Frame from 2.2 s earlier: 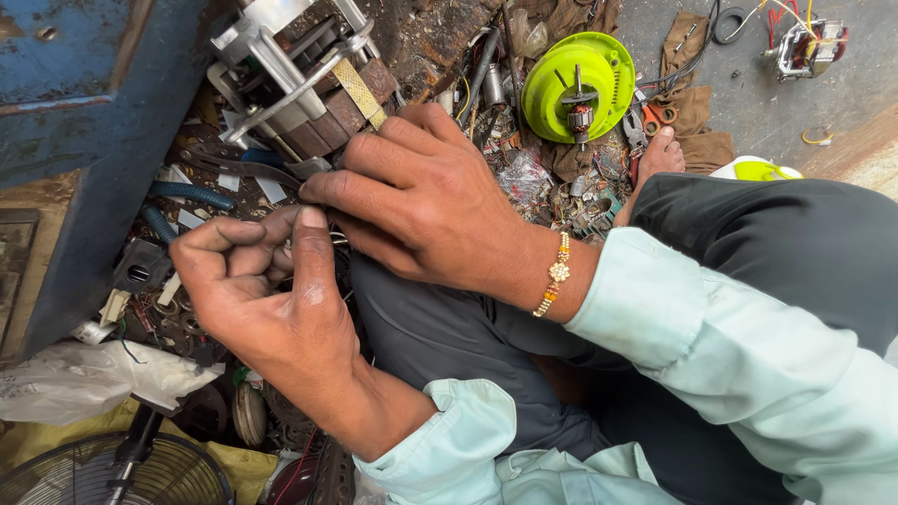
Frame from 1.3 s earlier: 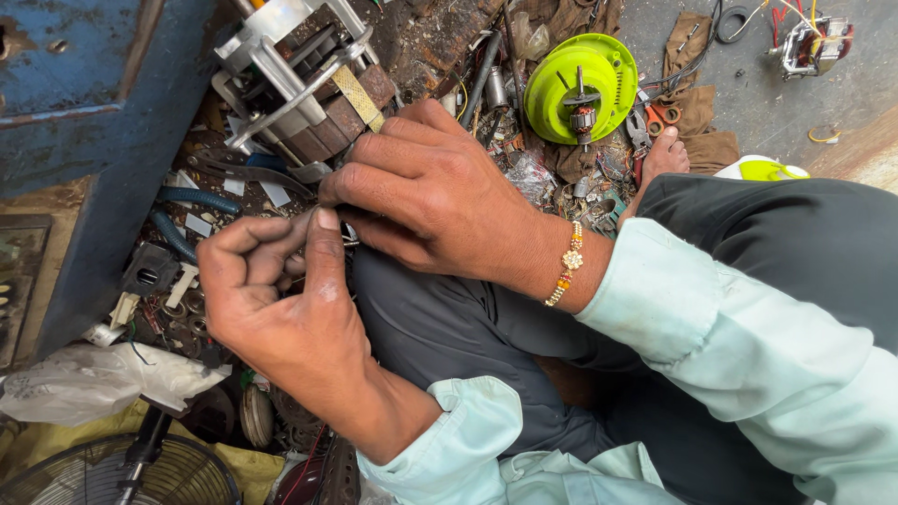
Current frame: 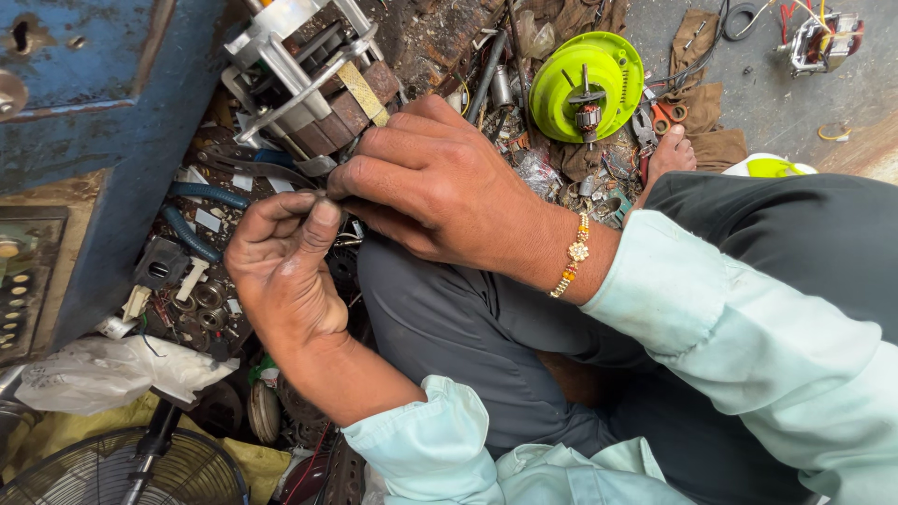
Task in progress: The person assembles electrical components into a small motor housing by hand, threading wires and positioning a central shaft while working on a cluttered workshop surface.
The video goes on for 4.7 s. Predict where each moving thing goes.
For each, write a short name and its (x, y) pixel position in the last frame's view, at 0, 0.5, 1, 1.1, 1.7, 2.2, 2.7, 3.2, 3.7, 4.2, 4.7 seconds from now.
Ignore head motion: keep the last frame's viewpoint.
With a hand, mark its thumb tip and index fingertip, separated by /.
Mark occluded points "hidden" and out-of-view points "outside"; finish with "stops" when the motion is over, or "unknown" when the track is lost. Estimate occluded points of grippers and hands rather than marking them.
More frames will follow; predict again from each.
left hand: (332, 207)/(303, 198) (326, 207)/(299, 197) (320, 211)/(296, 201) (320, 209)/(298, 202) (327, 201)/(303, 195) (315, 202)/(295, 196) (320, 190)/(318, 168) (327, 181)/(338, 160) (339, 166)/(347, 148) (343, 158)/(357, 136) (338, 191)/(349, 170)
right hand: (362, 216)/(353, 191) (359, 216)/(350, 190) (363, 220)/(340, 193) (363, 220)/(340, 193) (360, 219)/(346, 189) (357, 215)/(340, 187) (366, 227)/(343, 182) (369, 235)/(348, 202) (395, 241)/(359, 206) (378, 238)/(355, 202) (370, 245)/(357, 213)

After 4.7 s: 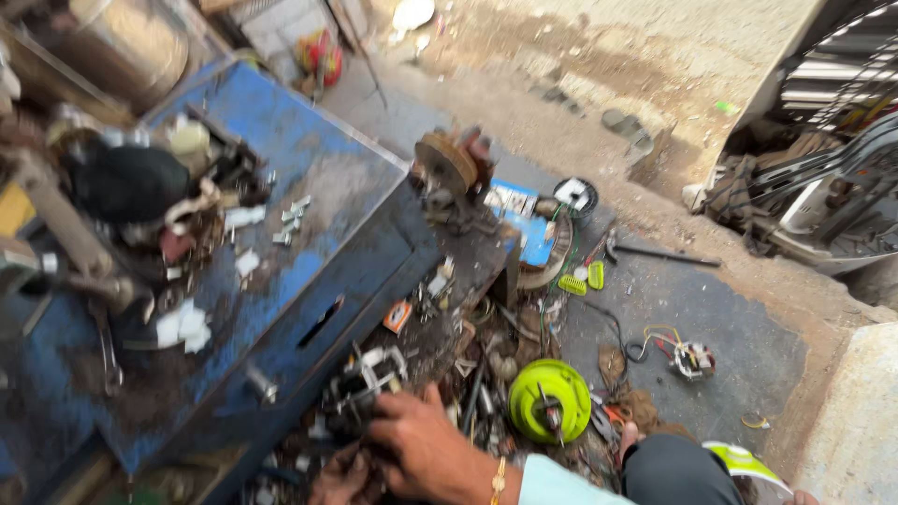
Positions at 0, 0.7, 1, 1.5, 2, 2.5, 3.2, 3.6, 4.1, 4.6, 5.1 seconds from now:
left hand: (362, 445)/(371, 430) (361, 447)/(360, 439) (357, 445)/(358, 439) (355, 448)/(359, 438) (357, 448)/(360, 439) (355, 448)/(359, 440) (363, 447)/(353, 436) (356, 446)/(342, 440) (359, 441)/(329, 455) (362, 440)/(326, 457) (362, 439)/(335, 447)
right hand: (381, 463)/(375, 441) (377, 444)/(360, 428) (372, 450)/(357, 427) (370, 449)/(361, 431) (379, 448)/(361, 437) (376, 449)/(360, 437) (377, 450)/(359, 433) stops

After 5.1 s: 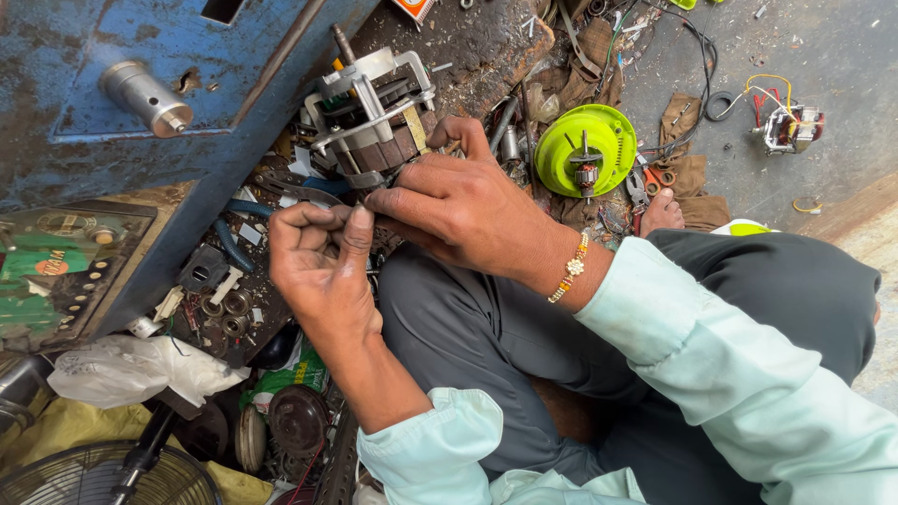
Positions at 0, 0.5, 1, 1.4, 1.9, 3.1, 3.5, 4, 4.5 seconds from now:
motor lead wires with yellow sleeves: (365, 206) (366, 202) (376, 203) (399, 210) (401, 207) (388, 203) (378, 201) (387, 202) (385, 202)
left hand: (368, 212)/(329, 216) (365, 209)/(356, 198) (363, 207)/(351, 198) (358, 215)/(345, 206) (362, 214)/(348, 207) (370, 205)/(368, 194) (368, 211)/(358, 200) (390, 215)/(380, 202) (398, 212)/(394, 200)
right hand: (391, 229)/(375, 203) (387, 232)/(380, 203) (404, 225)/(387, 190) (434, 198)/(424, 162) (438, 207)/(426, 171) (418, 213)/(411, 177) (405, 223)/(391, 184) (415, 224)/(388, 187) (399, 227)/(384, 201)

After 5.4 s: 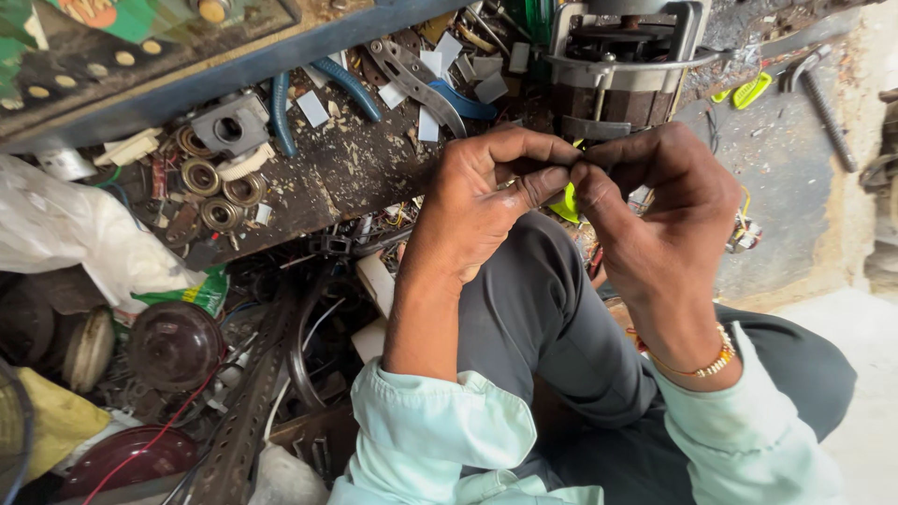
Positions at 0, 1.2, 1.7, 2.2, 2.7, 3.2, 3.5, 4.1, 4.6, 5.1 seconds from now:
motor lead wires with yellow sleeves: (578, 159) (601, 160) (687, 149) (794, 136) outside outside outside outside outside hidden
left hand: (566, 179)/(574, 154) (559, 179)/(565, 161) (571, 200)/(577, 154) (556, 162)/(554, 128) (536, 157)/(518, 101) (452, 87)/(475, 95) (408, 58)/(445, 85) (294, 181)/(379, 217) (299, 276)/(308, 297) (445, 259)/(428, 264)
right hand: (588, 173)/(599, 170) (583, 184)/(635, 146) (639, 169)/(713, 79) (631, 173)/(673, 100) (715, 204)/(678, 109) (683, 174)/(676, 119) (673, 170)/(661, 124) (818, 173)/(807, 133) (681, 273)/(679, 277) (622, 285)/(624, 291)

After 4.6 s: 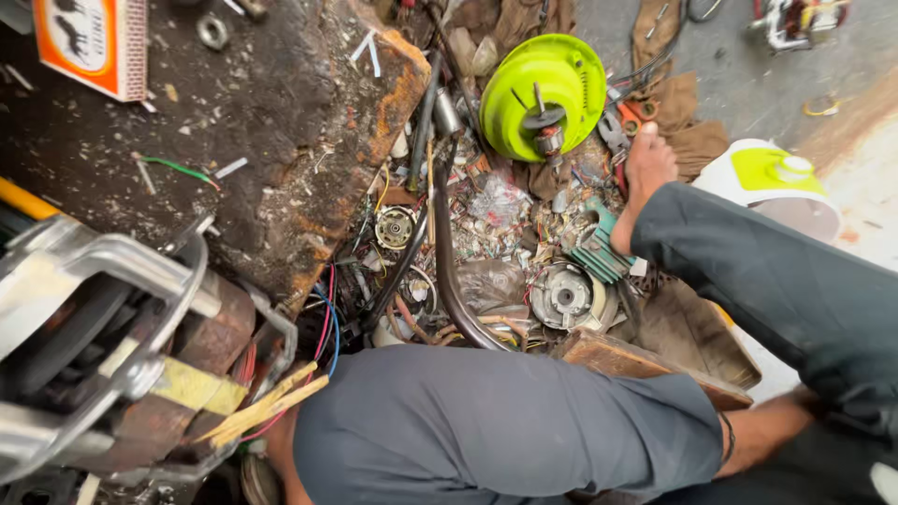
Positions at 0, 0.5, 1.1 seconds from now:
left hand: (291, 404)/(315, 406) (409, 285)/(406, 293) (366, 309)/(370, 330)
right hand: (657, 120)/(662, 123) (639, 143)/(650, 145) (687, 168)/(678, 157)

